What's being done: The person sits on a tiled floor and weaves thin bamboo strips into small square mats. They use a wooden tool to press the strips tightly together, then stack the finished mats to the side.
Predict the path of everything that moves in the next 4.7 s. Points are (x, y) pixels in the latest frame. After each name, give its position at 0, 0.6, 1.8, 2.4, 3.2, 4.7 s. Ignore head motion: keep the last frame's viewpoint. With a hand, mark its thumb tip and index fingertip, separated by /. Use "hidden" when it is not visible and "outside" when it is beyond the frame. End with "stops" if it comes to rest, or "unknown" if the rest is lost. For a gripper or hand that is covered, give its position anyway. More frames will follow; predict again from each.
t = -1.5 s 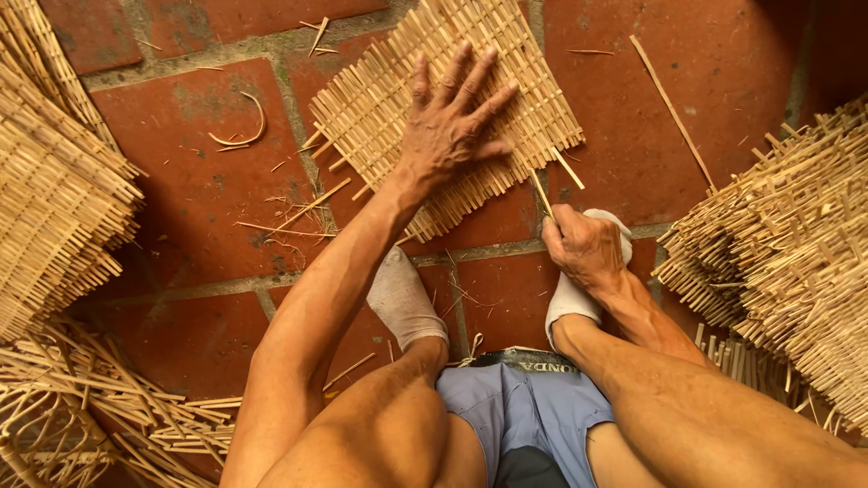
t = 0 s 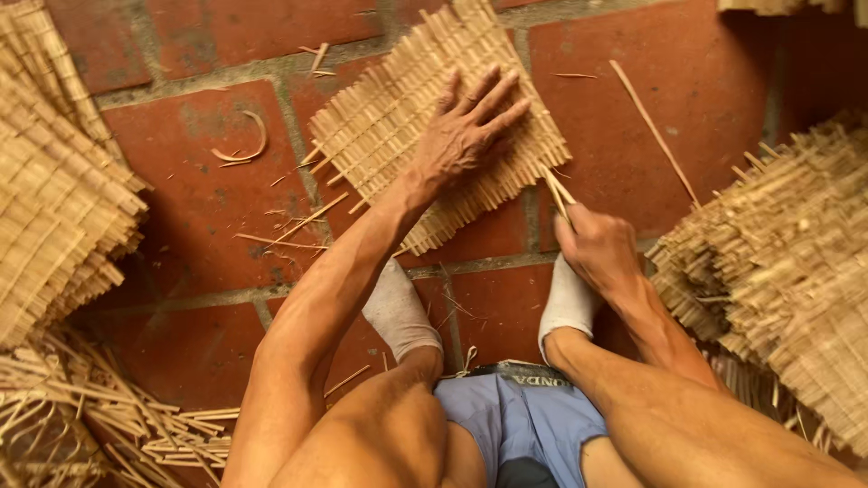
thin wooden stick tool: (559, 198) (475, 243) (490, 224) (459, 239) (447, 254) (492, 228)
left hand: (513, 142)/(528, 94) (476, 161)/(479, 110) (477, 163)/(481, 106) (478, 162)/(479, 106) (477, 164)/(480, 107) (472, 170)/(473, 109)
right hand: (560, 220)/(569, 233) (489, 261)/(500, 262) (499, 246)/(513, 251) (474, 260)/(486, 261) (463, 269)/(475, 267) (502, 245)/(514, 254)

